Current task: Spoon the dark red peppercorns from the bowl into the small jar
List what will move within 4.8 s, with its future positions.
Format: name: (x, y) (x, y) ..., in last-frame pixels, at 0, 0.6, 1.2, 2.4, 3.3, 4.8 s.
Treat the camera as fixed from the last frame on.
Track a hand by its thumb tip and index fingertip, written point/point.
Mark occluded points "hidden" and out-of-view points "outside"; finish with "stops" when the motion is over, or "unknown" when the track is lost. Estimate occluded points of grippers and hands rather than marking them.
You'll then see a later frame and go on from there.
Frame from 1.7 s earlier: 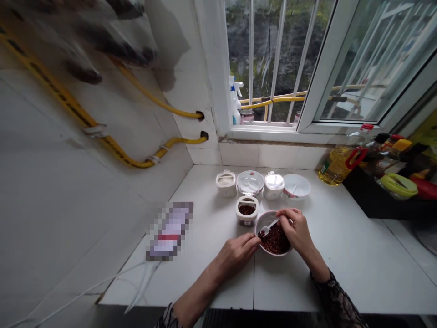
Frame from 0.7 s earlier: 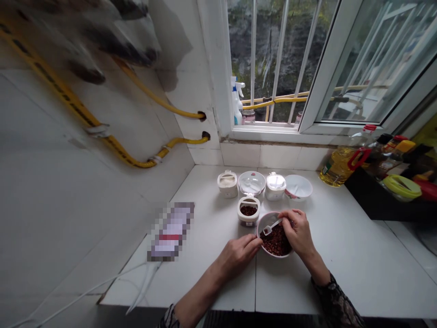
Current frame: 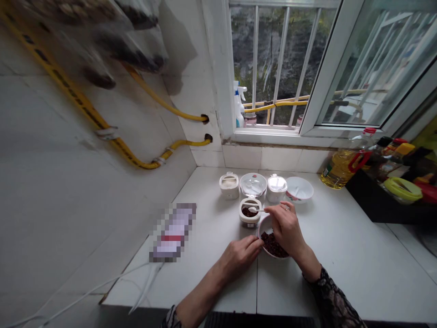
small white plastic spoon: (258, 210) (273, 226) (274, 228) (278, 220) (276, 223) (272, 228)
right hand: (274, 215)/(262, 213) (283, 222)/(277, 224) (288, 217)/(283, 220) (287, 215)/(281, 217) (287, 213)/(284, 215) (284, 218)/(277, 222)

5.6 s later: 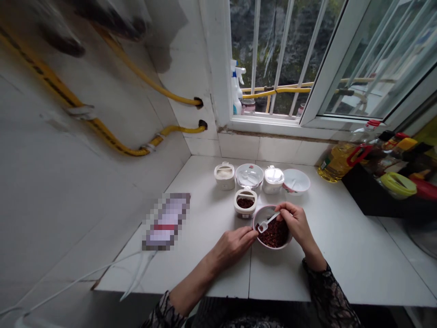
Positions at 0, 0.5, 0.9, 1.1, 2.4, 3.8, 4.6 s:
small white plastic spoon: (268, 220) (260, 199) (273, 212) (268, 219) (256, 200) (270, 218) (258, 198)
right hand: (281, 210)/(276, 213) (276, 204)/(267, 201) (283, 207)/(277, 210) (276, 212)/(270, 215) (272, 205)/(262, 201) (283, 209)/(277, 212) (275, 203)/(267, 200)

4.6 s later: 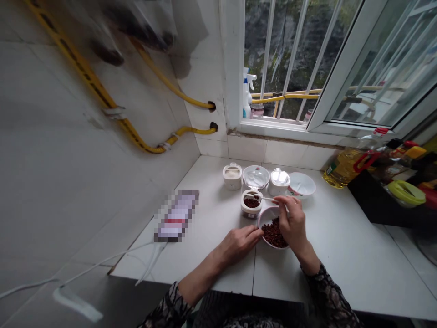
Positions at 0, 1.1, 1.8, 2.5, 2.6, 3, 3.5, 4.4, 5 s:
small white plastic spoon: (264, 199) (274, 220) (275, 217) (279, 210) (279, 214) (273, 220) (274, 220) (263, 203) (272, 221)
right hand: (281, 204)/(273, 201) (287, 213)/(281, 214) (288, 208)/(284, 209) (293, 207)/(286, 207) (290, 211)/(284, 212) (284, 214)/(277, 216) (288, 212)/(282, 215) (279, 208)/(269, 206) (281, 214)/(274, 218)

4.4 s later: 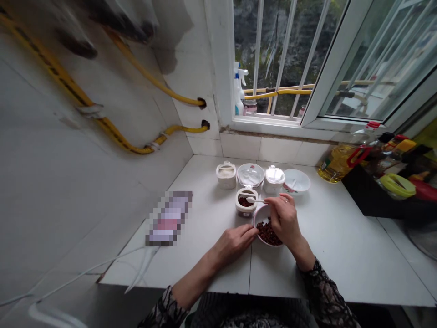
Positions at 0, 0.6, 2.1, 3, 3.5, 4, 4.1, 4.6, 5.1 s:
small white plastic spoon: (257, 201) (268, 218) (271, 204) (271, 217) (267, 199) (271, 205) (275, 210) (268, 219) (270, 218)
right hand: (274, 205)/(264, 204) (276, 212)/(270, 215) (286, 202)/(279, 203) (283, 209)/(278, 212) (284, 198)/(278, 196) (287, 202)/(279, 202) (290, 204)/(283, 205) (276, 214)/(270, 217) (283, 209)/(278, 211)

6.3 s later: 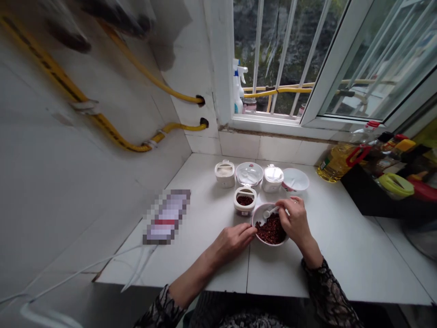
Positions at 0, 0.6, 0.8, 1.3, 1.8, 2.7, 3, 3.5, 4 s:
small white plastic spoon: (271, 210) (269, 217) (269, 217) (257, 198) (273, 211) (266, 223) (268, 222) (270, 219) (257, 196)
right hand: (281, 207)/(275, 209) (281, 207)/(276, 211) (282, 207)/(277, 209) (271, 202)/(263, 198) (283, 207)/(277, 209) (276, 213)/(270, 218) (279, 211)/(274, 215) (282, 210)/(277, 213) (272, 201)/(263, 198)

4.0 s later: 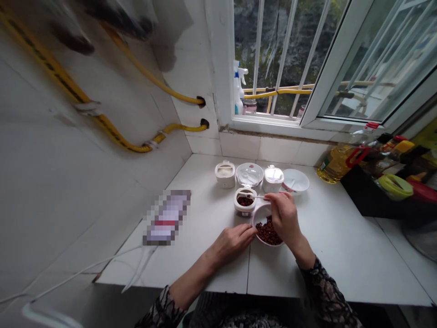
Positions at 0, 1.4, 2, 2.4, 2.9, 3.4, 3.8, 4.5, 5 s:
small white plastic spoon: (257, 197) (269, 217) (257, 199) (269, 213) (268, 219) (269, 213) (254, 200) (266, 219) (268, 220)
right hand: (272, 201)/(263, 199) (282, 208)/(278, 209) (272, 204)/(262, 203) (280, 210)/(273, 213) (282, 209)/(277, 212) (283, 204)/(279, 205) (270, 205)/(258, 203) (274, 214)/(269, 218) (282, 210)/(277, 214)

